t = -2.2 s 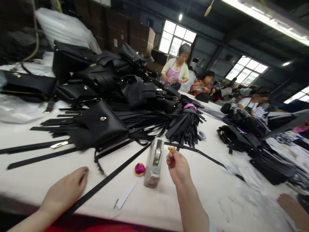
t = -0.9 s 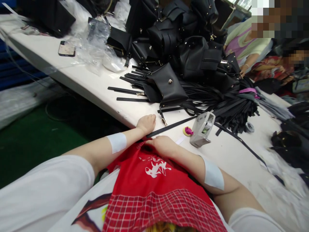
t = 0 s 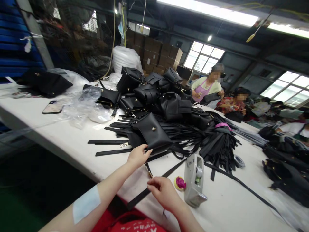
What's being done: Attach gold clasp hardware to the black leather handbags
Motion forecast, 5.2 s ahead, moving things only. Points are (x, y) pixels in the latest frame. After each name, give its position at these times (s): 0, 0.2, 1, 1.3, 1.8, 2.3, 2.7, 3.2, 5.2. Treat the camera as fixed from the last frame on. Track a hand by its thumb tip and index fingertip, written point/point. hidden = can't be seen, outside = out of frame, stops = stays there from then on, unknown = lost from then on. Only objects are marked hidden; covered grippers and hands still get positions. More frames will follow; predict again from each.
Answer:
black leather handbag with gold turn lock: (152, 131) (155, 135) (146, 189) (147, 192) (137, 186) (132, 194) (150, 206) stops
black inner pouch with gold clasp flap: (136, 139) (136, 139) (136, 139) (136, 139) (136, 139) (136, 139) (149, 158) (163, 160) (167, 163)
left hand: (152, 149)/(148, 151) (154, 150)/(149, 158) (148, 169)/(145, 170) (146, 167)/(145, 170) (109, 149)/(109, 151) (86, 176)/(88, 178) (94, 178)/(93, 188) (127, 162)/(130, 160) (145, 162)/(147, 160)
right hand: (150, 186)/(146, 185) (154, 190)/(150, 189) (155, 170)/(149, 163) (154, 170)/(148, 163) (152, 173)/(146, 166) (134, 164)/(132, 157) (108, 163)/(111, 164) (133, 159)/(131, 157) (141, 168)/(139, 167)

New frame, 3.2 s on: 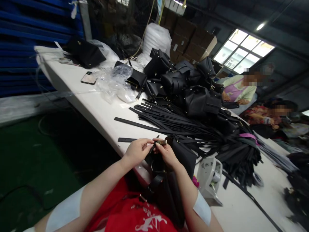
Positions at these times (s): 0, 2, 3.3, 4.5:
black leather handbag with gold turn lock: (167, 192) (167, 192) (167, 192) (188, 201)
black inner pouch with gold clasp flap: (180, 153) (185, 158) (179, 155) (163, 170)
left hand: (151, 145)/(153, 144) (169, 150)/(170, 149) (148, 151)/(148, 155) (136, 142)/(139, 145)
right hand: (157, 144)/(153, 141) (168, 155)/(165, 154) (188, 157)/(178, 156) (186, 168)/(186, 169)

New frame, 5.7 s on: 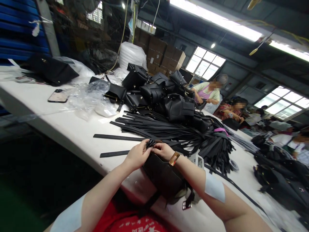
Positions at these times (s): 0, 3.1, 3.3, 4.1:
black leather handbag with gold turn lock: (165, 177) hidden (163, 182) (164, 188)
black inner pouch with gold clasp flap: (158, 161) hidden (154, 175) (155, 174)

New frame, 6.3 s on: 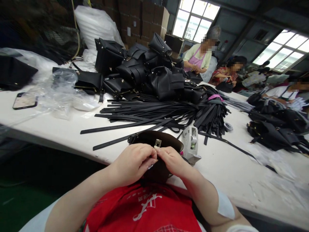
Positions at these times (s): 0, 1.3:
black leather handbag with gold turn lock: (157, 157) (145, 162)
black inner pouch with gold clasp flap: (154, 158) (128, 173)
left hand: (154, 160)/(153, 164) (125, 161)/(122, 161)
right hand: (155, 147)/(157, 164) (121, 169)/(116, 168)

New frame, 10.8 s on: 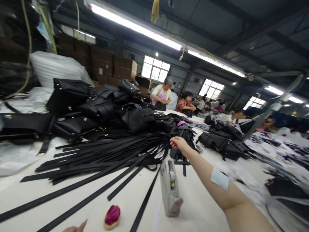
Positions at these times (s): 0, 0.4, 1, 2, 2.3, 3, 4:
black leather handbag with gold studs: (138, 118) (138, 118) (125, 115) (84, 188) (84, 188) (85, 188) (88, 188)
small yellow ring with magenta filling: (112, 217) (112, 217) (112, 217) (117, 217) (143, 184) (145, 186) (145, 186)
right hand: (171, 140)/(170, 142) (140, 134)/(141, 134) (130, 112)/(128, 114) (116, 223)/(120, 210) (137, 181)/(137, 178) (112, 167)/(115, 176) (115, 169)/(118, 180)

